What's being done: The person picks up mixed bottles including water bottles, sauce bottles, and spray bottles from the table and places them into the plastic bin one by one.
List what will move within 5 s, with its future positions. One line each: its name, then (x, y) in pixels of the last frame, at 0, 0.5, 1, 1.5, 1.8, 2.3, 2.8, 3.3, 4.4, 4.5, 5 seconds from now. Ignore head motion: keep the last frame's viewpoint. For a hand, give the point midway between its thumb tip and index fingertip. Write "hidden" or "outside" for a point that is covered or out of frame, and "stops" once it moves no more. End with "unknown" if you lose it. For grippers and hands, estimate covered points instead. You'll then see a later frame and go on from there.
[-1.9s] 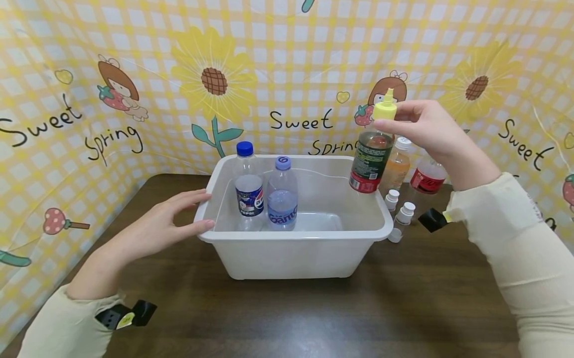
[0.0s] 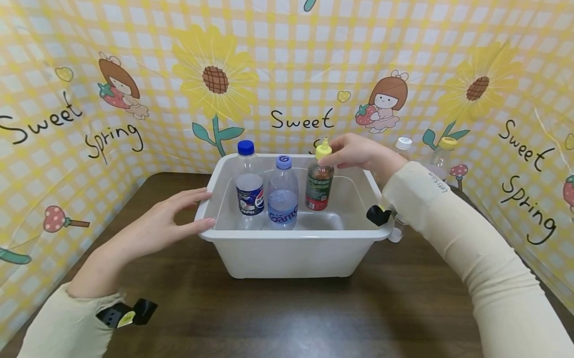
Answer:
green-labeled sauce bottle with yellow nozzle cap: (319, 181) (315, 186) (319, 196) (319, 199) stops
right hand: (310, 162) (306, 168) (310, 177) (311, 180) (311, 181) (311, 183) (310, 168) (322, 143) (400, 172) (401, 176) (399, 196)

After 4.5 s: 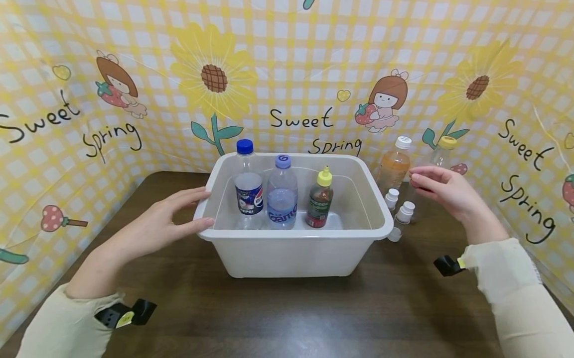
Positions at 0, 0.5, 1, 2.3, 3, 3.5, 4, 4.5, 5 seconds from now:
small clear bottle with white cap: (401, 222) (401, 222) (401, 221) (403, 217) (407, 210) (411, 204) (414, 200) (417, 194) (420, 184)
right hand: (400, 176) (398, 196) (394, 204) (398, 203) (403, 194) (406, 190) (409, 184) (413, 176) (416, 165)

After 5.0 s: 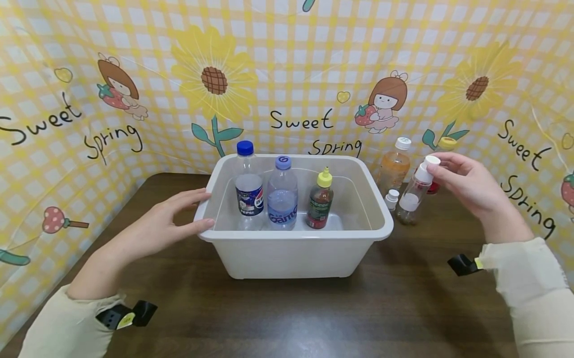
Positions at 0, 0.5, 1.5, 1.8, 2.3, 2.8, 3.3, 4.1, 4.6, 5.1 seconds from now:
small clear bottle with white cap: (420, 185) (418, 176) (386, 165) (373, 165) (357, 166) (344, 167) (330, 172) (312, 181) (302, 190) (290, 199)
right hand: (416, 166) (415, 156) (379, 142) (365, 144) (348, 146) (336, 148) (322, 154) (304, 165) (293, 175) (281, 184)

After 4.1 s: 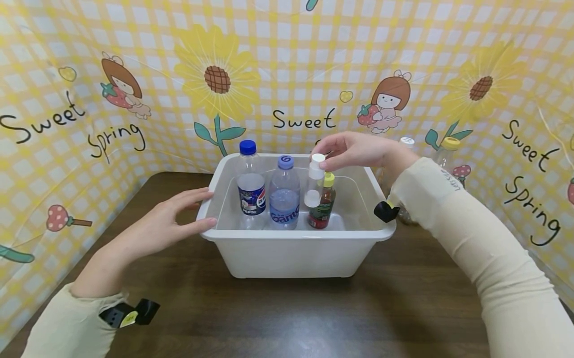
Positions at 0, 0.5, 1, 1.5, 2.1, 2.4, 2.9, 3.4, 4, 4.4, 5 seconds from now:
small clear bottle with white cap: (315, 181) (304, 190) (293, 199) (281, 207) (269, 215) (264, 220) (255, 224) (252, 225) (246, 224) stops
right hand: (307, 165) (296, 175) (284, 183) (273, 191) (260, 201) (253, 210) (245, 218) (242, 221) (237, 220) stops

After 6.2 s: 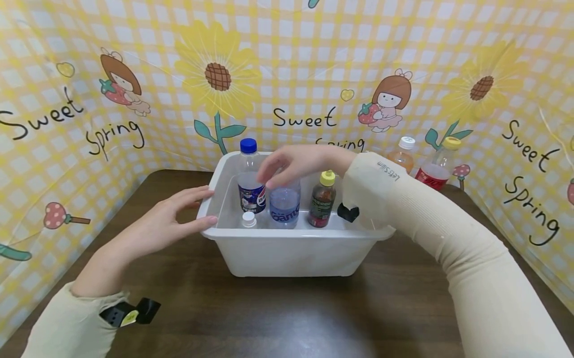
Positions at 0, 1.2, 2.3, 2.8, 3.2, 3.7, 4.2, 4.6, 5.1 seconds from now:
right hand: (254, 185) (322, 161) (392, 170) (397, 182) (392, 190) (383, 195) (381, 195) (382, 194) (385, 189)

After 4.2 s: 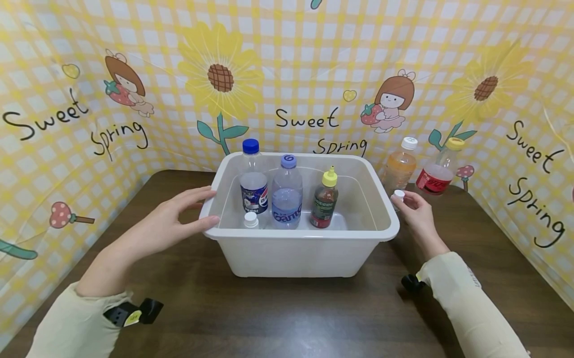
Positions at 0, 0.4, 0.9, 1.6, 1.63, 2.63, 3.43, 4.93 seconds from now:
small clear bottle with white cap: (396, 204) (397, 204) (397, 203) (402, 198) (402, 198) (414, 189) (423, 179) (413, 160)
right hand: (383, 195) (384, 195) (387, 190) (394, 183) (395, 183) (409, 170) (418, 159) (407, 136)

